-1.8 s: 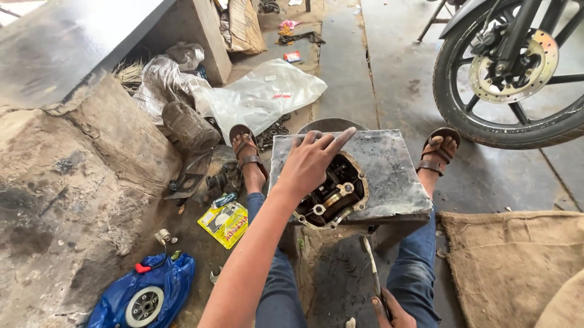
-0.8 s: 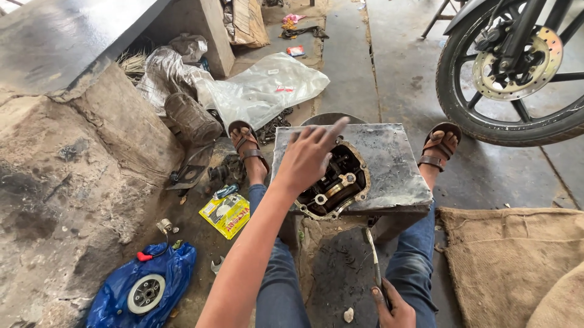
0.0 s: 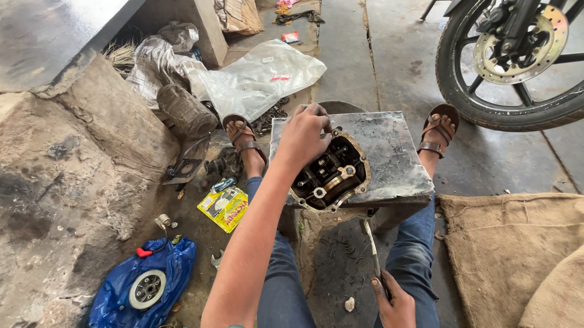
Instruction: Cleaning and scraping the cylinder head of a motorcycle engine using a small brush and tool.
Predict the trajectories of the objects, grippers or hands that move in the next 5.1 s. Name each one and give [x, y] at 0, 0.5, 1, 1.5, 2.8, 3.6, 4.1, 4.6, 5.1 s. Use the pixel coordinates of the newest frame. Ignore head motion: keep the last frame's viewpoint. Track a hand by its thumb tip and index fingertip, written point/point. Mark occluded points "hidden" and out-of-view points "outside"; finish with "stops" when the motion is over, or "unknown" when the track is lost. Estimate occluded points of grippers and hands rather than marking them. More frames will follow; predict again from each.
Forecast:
small toothbrush-style brush with dark handle: [375, 257] [376, 256] [376, 255] [386, 254] [387, 249] [396, 256] [400, 229] [362, 204] [343, 211]
left hand: [328, 135]/[326, 132] [329, 135]/[329, 129] [330, 138]/[330, 120] [335, 141]/[333, 121] [220, 300]/[215, 285] [233, 261]/[226, 256] [272, 183]/[265, 179] [284, 200]/[284, 197] [295, 198]/[289, 194]
right hand: [374, 282]/[379, 271] [375, 280]/[378, 271] [375, 281]/[379, 271] [384, 278]/[387, 270] [385, 273]/[388, 264] [393, 283]/[386, 275] [381, 246]/[387, 242] [360, 230]/[368, 214] [344, 240]/[353, 223]

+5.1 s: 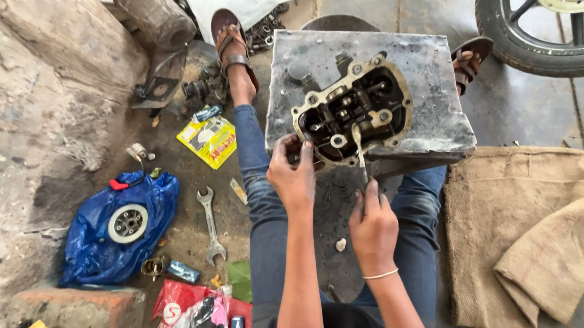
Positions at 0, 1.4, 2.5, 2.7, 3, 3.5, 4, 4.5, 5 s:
small toothbrush-style brush with dark handle: [362, 165] [368, 163] [378, 158] [369, 161] [357, 165] [357, 166] [345, 169] [344, 169] [354, 166]
right hand: [360, 197]/[372, 180] [370, 196]/[381, 172] [385, 187]/[395, 163] [370, 187]/[378, 168] [355, 196]/[351, 184] [363, 192]/[343, 184] [351, 198]/[359, 172] [354, 200]/[362, 172] [354, 195]/[358, 177]

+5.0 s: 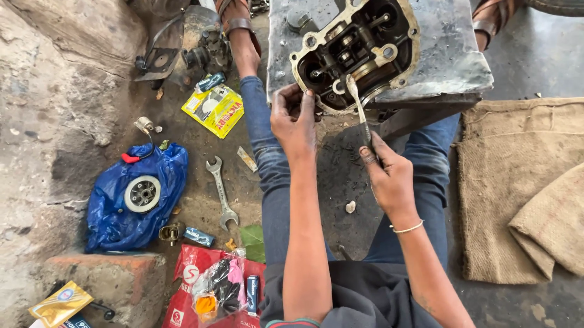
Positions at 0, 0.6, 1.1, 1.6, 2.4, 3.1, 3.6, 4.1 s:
small toothbrush-style brush with dark handle: [362, 120] [360, 117] [358, 111] [364, 106] [392, 90] [420, 73] [395, 76] [409, 85]
left hand: [308, 92]/[301, 89] [306, 89]/[299, 87] [300, 85]/[293, 81] [301, 82]/[294, 79] [302, 76]/[294, 71] [301, 76]/[293, 71] [303, 75]/[295, 71] [305, 80]/[298, 76]
right hand: [362, 151]/[367, 133] [363, 147]/[347, 136] [365, 140]/[350, 132] [366, 138]/[359, 125] [409, 118]/[419, 98] [421, 106]/[432, 83] [407, 115]/[415, 87] [413, 120]/[427, 91]

